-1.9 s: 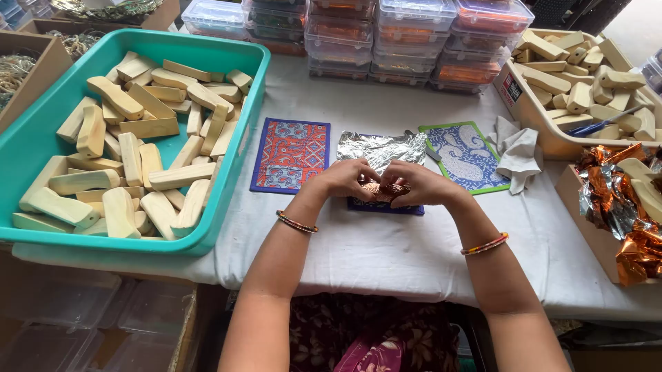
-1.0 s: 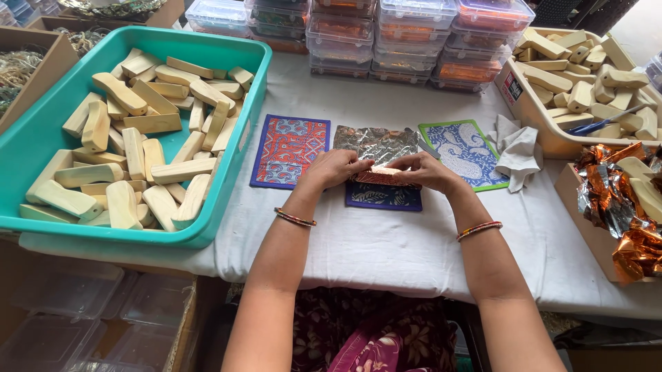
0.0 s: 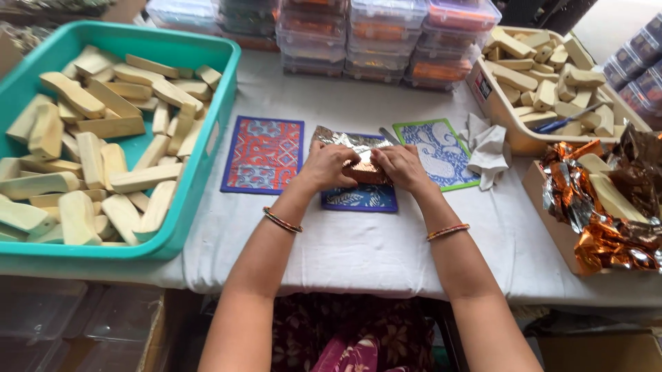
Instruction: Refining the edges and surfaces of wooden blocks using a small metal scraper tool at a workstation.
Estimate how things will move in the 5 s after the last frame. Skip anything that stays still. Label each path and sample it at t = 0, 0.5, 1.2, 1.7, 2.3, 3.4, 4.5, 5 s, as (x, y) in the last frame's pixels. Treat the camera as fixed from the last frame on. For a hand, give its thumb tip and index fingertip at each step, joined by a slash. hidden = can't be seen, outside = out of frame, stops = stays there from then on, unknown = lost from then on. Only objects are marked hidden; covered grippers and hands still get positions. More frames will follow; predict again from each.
copper foil-wrapped wooden block: (364, 169) (364, 165) (362, 175) (356, 169) (363, 160) (359, 161) (365, 141) (367, 134)
left hand: (356, 184)/(357, 162) (358, 184)/(357, 162) (364, 181)/(348, 176) (352, 151)/(342, 158) (347, 163)/(356, 151) (349, 155)/(354, 151) (360, 161)/(358, 141) (362, 159)/(350, 128)
right hand: (377, 151)/(374, 157) (368, 173)/(373, 157) (368, 186)/(367, 174) (368, 166)/(362, 163) (365, 168)/(366, 158) (364, 171)/(360, 154) (369, 152)/(393, 122) (365, 150)/(383, 138)

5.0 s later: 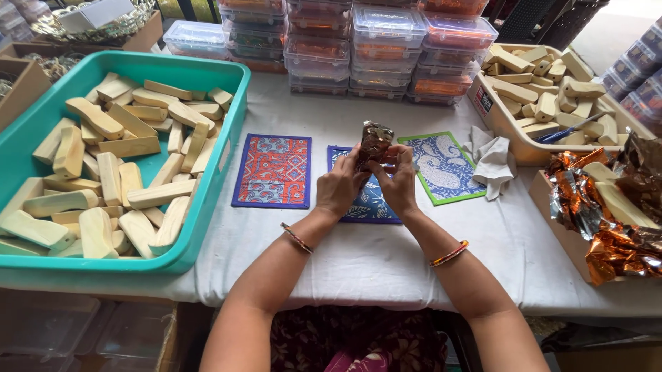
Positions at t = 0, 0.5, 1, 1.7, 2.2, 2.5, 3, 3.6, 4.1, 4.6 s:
copper foil-wrapped wooden block: (372, 148) (369, 158) (368, 161) (368, 165) (368, 164) (369, 164) (366, 166) (341, 145) (346, 146) (340, 145)
left hand: (368, 171)/(356, 142) (357, 164)/(374, 143) (355, 165)/(369, 142) (360, 172)/(377, 158) (365, 175)/(377, 150) (366, 177)/(379, 155) (363, 174)/(386, 162) (335, 144)/(318, 134) (336, 145)/(323, 138) (337, 147)/(322, 143)
right hand: (371, 163)/(389, 151) (395, 153)/(398, 149) (390, 156)/(386, 152) (387, 159)/(390, 151) (381, 163)/(390, 152) (383, 164)/(400, 149) (385, 163)/(383, 160) (371, 170)/(375, 158) (372, 166)/(384, 147) (360, 173)/(367, 162)

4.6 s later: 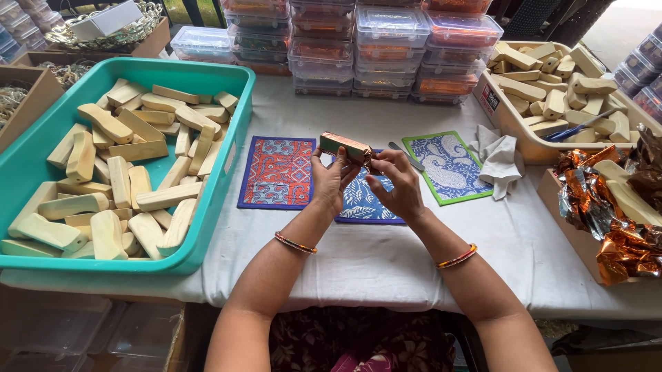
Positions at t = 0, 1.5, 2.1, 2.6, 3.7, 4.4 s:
copper foil-wrapped wooden block: (345, 148) (347, 150) (350, 151) (355, 154) (367, 158) (367, 162)
left hand: (342, 149)/(327, 145) (338, 150)/(323, 149) (339, 149)/(322, 143) (340, 150)/(324, 143) (356, 156)/(348, 153) (359, 159)/(348, 155)
right hand: (366, 176)/(372, 165) (371, 174)/(381, 155) (375, 174)/(381, 167) (371, 182)/(381, 174) (385, 173)/(395, 161) (387, 169)/(394, 157)

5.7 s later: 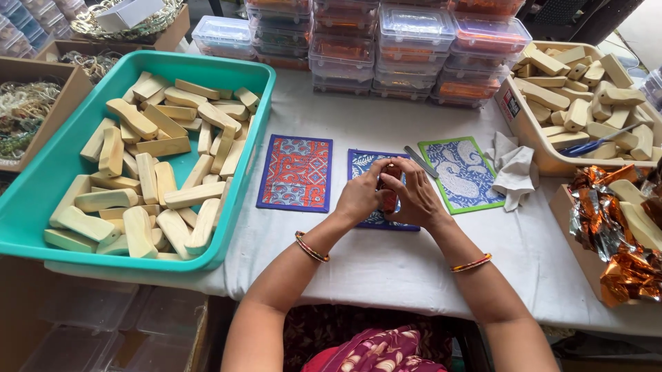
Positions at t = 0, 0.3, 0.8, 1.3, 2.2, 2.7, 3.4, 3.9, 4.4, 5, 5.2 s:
copper foil-wrapped wooden block: (390, 186) (397, 165) (395, 169) (393, 168) (394, 204) (401, 195) (385, 149) (390, 150) (405, 167) (379, 193) (377, 194)
clear plastic box with hinged lid: (341, 55) (341, 55) (344, 49) (353, 90) (372, 165) (372, 173) (375, 172) (370, 170) (371, 163) stops
left hand: (389, 187)/(385, 157) (395, 166)/(394, 132) (330, 74)/(336, 48) (343, 103)/(336, 99) (359, 194)/(340, 147) (361, 201)/(342, 161) (362, 203)/(344, 142) (364, 200)/(350, 145) (362, 176)/(354, 152) (356, 162)/(362, 155) (360, 170)/(364, 156)
right hand: (386, 209)/(382, 175) (387, 191)/(393, 153) (389, 195)/(399, 150) (385, 194)/(399, 153) (394, 235)/(404, 188) (400, 227)/(407, 179) (382, 179)/(390, 136) (397, 143)/(394, 137) (436, 162)/(405, 153) (395, 222)/(384, 182) (390, 223)/(377, 186)

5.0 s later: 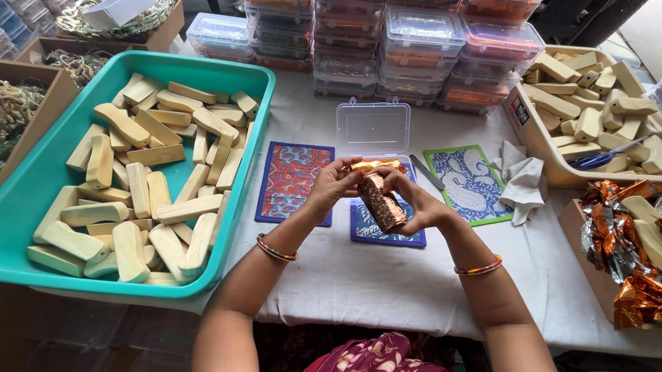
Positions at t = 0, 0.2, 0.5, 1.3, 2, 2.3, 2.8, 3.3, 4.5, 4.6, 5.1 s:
copper foil-wrapped wooden block: (381, 202) (378, 202) (373, 174) (375, 185) (375, 183) (382, 185) hidden hidden hidden hidden hidden
left hand: (357, 170)/(362, 161) (361, 178)/(364, 162) (349, 165)/(349, 155) (358, 189)/(349, 189) (356, 186)/(350, 186) (359, 183)/(336, 151) (354, 214)/(353, 186) (350, 203)/(353, 181) (347, 195)/(369, 188) stops
right hand: (398, 233)/(386, 191) (392, 234)/(379, 196) (396, 197)/(396, 169) (404, 186)/(399, 177) (400, 181)/(419, 129) (404, 184)/(406, 158) (403, 210)/(403, 176) (404, 207)/(404, 177) (398, 219)/(428, 191) (395, 222)/(415, 184) (408, 206)/(401, 179)

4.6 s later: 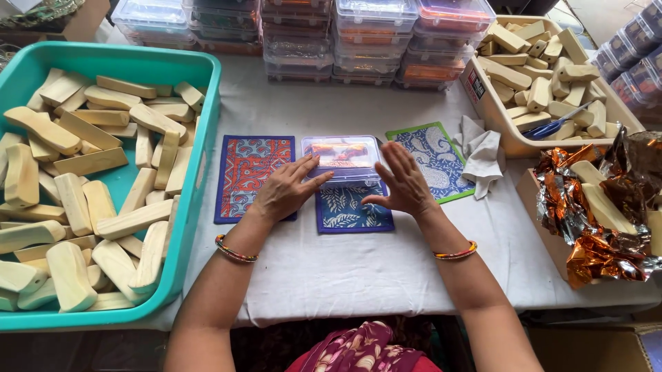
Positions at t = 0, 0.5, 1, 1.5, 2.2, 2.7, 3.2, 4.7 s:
clear plastic box with hinged lid: (340, 160) (341, 160) (340, 159) (340, 159) (340, 158) (289, 76) (300, 34) (295, 29)
left hand: (315, 185)/(333, 171) (313, 181)/(332, 170) (323, 184)/(329, 172) (322, 188)/(328, 165) (323, 188)/(327, 162) (275, 111)/(275, 89) (279, 56)/(285, 37) (390, 178)/(389, 144)
right hand: (361, 203)/(377, 164) (373, 185)/(364, 159) (365, 184)/(362, 161) (364, 186)/(361, 161) (384, 173)/(414, 152) (384, 171)/(408, 143) (384, 174)/(404, 143) (550, 84)/(585, 45)

